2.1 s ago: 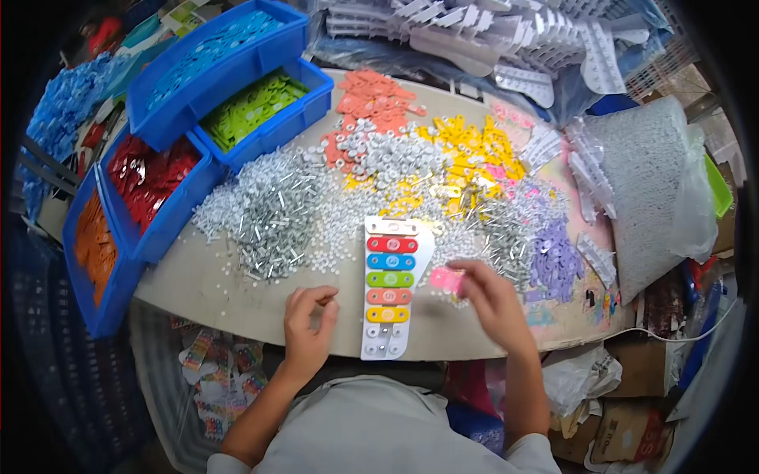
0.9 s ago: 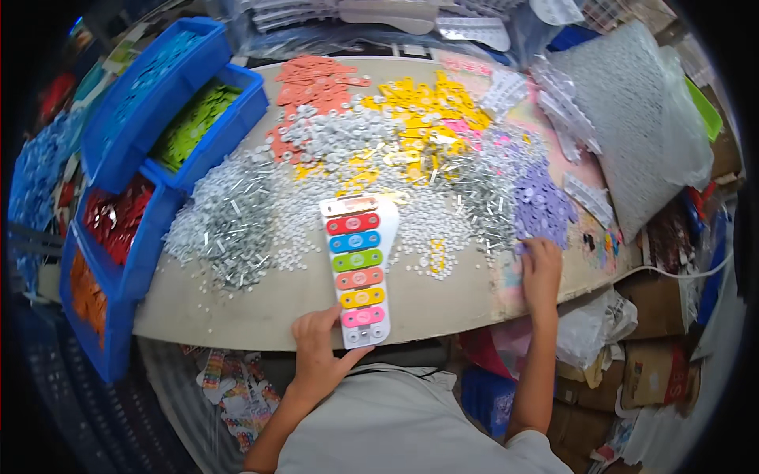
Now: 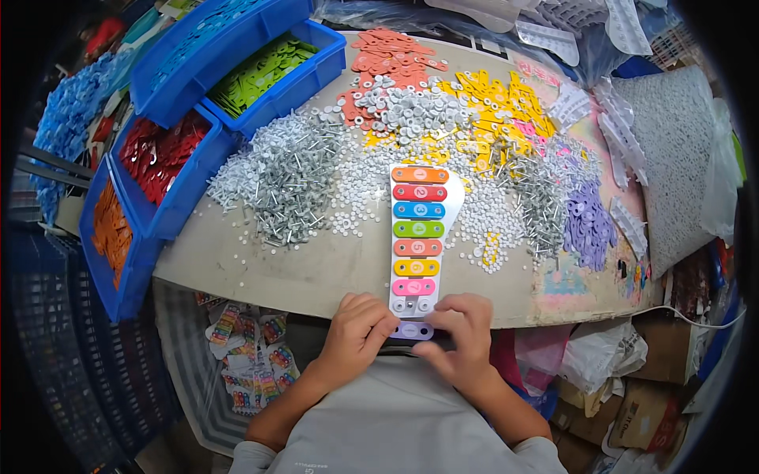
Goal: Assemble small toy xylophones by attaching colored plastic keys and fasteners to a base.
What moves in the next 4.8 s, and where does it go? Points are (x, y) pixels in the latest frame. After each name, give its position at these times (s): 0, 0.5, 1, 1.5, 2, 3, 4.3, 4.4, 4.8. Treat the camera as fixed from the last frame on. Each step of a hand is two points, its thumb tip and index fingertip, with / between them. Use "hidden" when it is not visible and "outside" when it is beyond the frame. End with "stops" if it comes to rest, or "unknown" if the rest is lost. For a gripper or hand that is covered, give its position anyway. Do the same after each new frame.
purple xylophone key: (412, 331) (414, 324) (409, 309) stops
left hand: (397, 322)/(390, 326) (394, 312)/(380, 291) (392, 304)/(379, 272) (397, 301)/(388, 267) (386, 294)/(371, 259) (238, 209)/(237, 205) (401, 166)/(403, 171) (399, 167)/(401, 171) (408, 173)/(393, 179)
right hand: (422, 332)/(429, 326) (415, 335)/(415, 317) (427, 306)/(427, 299) (425, 305)/(434, 304) (442, 302)/(453, 303) (528, 253)/(530, 253) (446, 171)/(456, 171) (440, 171)/(456, 176) (440, 176)/(451, 185)

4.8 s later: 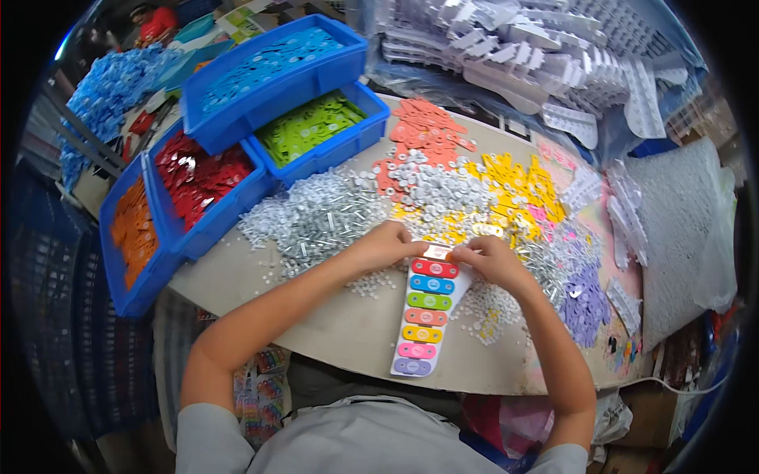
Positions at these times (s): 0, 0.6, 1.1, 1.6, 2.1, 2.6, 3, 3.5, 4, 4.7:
left hand: (427, 246)/(412, 248) (396, 245)/(386, 239) (281, 223)/(278, 218) (271, 215)/(268, 215) (395, 268)/(401, 270) (411, 256)/(418, 261) (414, 254)/(414, 256) (420, 258)/(402, 255) (433, 266)/(415, 260) (278, 228)/(273, 225)
right hand: (455, 252)/(463, 261) (479, 258)/(486, 263) (534, 297)/(535, 296) (526, 306)/(529, 306) (464, 278)/(464, 274) (459, 280)/(460, 276) (459, 269)/(470, 259) (450, 266)/(463, 255) (452, 270)/(461, 267) (516, 280)/(519, 278)

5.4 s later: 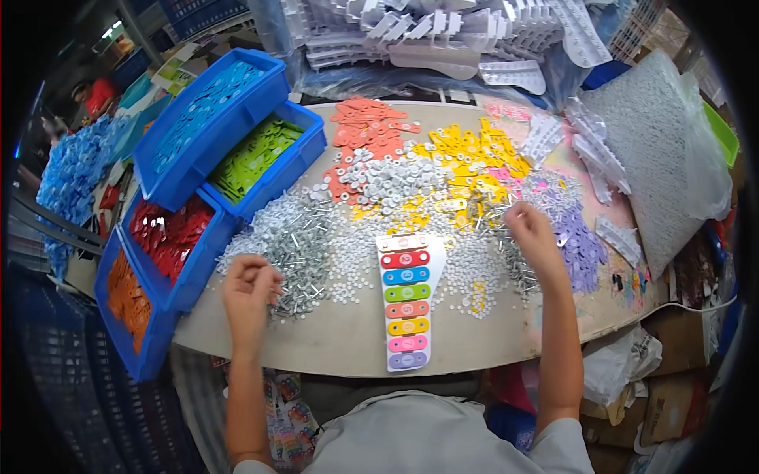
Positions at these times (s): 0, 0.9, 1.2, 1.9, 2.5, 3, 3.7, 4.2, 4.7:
left hand: (268, 267)/(268, 265) (385, 272)/(386, 269) (404, 274)/(387, 260) (405, 274)/(393, 249) (239, 287)/(237, 284) (269, 302)/(266, 297) (380, 296)/(385, 295) (394, 290)/(397, 293) (396, 288)/(384, 277)
right hand: (503, 218)/(505, 226) (424, 267)/(447, 256) (425, 270)/(440, 240) (424, 274)/(437, 250) (464, 284)/(462, 284) (563, 214)/(565, 209) (532, 231)/(535, 228) (433, 288)/(436, 286) (437, 286)/(448, 286)

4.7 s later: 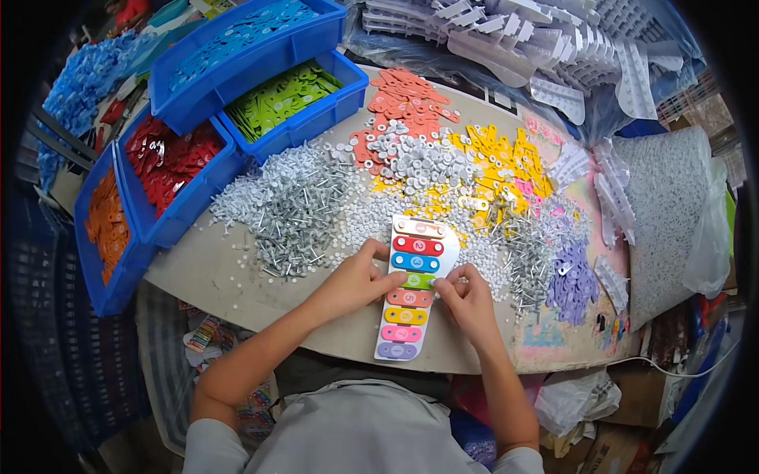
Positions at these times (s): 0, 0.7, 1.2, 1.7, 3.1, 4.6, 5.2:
white toy xylophone base with colored keys: (413, 289) (414, 288) (397, 288) (397, 288) (408, 289) stops
left hand: (399, 273)/(388, 258) (384, 271)/(375, 259) (216, 235)/(209, 236) (295, 273)/(293, 264) (396, 292)/(382, 272) (228, 223)/(227, 222) (225, 233)/(224, 227)
right hand: (441, 281)/(451, 284) (439, 275)/(442, 285) (477, 271)/(475, 277) (565, 250)/(567, 243) (422, 304)/(434, 305) (490, 288)/(491, 284) (578, 249)/(580, 249)

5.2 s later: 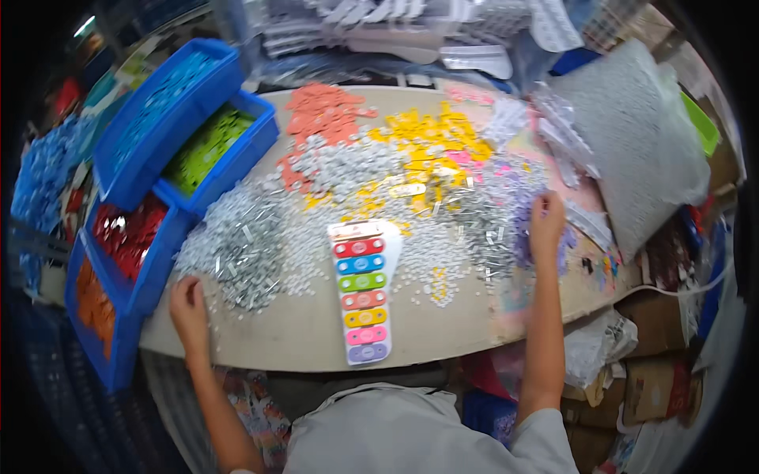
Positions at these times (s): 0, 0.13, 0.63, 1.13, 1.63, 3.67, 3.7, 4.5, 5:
left hand: (197, 284)/(195, 279) (198, 285)/(196, 280) (331, 328)/(337, 323) (355, 318)/(354, 306) (367, 317)/(351, 304) (251, 305)/(246, 291) (263, 307)/(260, 293) (357, 339)/(358, 337) (374, 330)/(354, 305)
right hand: (539, 199)/(541, 199) (526, 219)/(525, 219) (396, 314)/(397, 316) (386, 312)/(393, 313) (383, 312)/(392, 309) (530, 196)/(531, 195) (532, 196)/(534, 196) (390, 334)/(394, 329) (394, 329)/(400, 326)

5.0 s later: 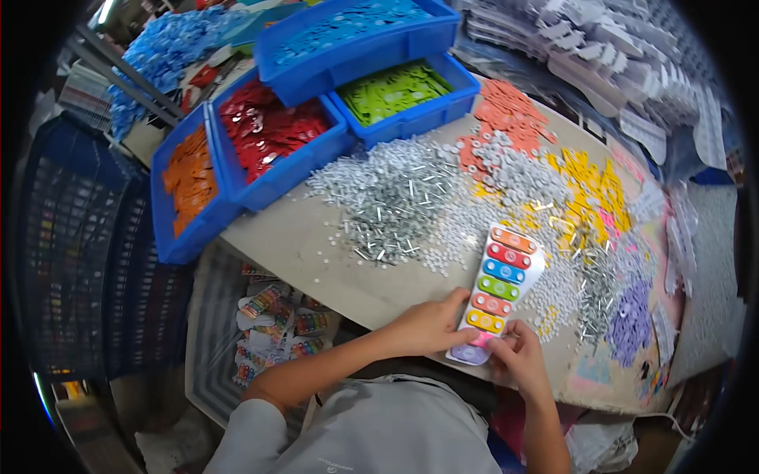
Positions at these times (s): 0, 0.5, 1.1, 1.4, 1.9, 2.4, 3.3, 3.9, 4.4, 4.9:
white toy xylophone base with colored keys: (496, 295) (493, 294) (492, 295) (492, 295) (492, 295) (492, 295) (494, 292) (486, 274) (277, 329) (299, 323)
pink xylophone key: (480, 339) (480, 339) (480, 339) (480, 339) (480, 339) (480, 339) (477, 334) (453, 352) hidden hidden
purple xylophone key: (468, 353) (468, 353) (468, 353) (468, 353) (468, 353) (468, 353) (471, 351) (449, 366) hidden hidden
left hand: (476, 334)/(465, 302) (469, 329)/(469, 302) (326, 222)/(328, 217) (315, 211)/(315, 210) (405, 294)/(402, 291) (441, 350)/(447, 345) (467, 352)/(457, 311) (452, 373)/(446, 310) (295, 343)/(283, 343) (327, 318)/(336, 323)
right hand: (489, 340)/(493, 341) (489, 335)/(488, 343) (517, 331)/(517, 333) (636, 308)/(640, 304) (632, 274)/(632, 276) (544, 336)/(547, 334) (483, 354)/(496, 346) (466, 369)/(475, 359) (406, 335)/(405, 328) (452, 321)/(455, 322)

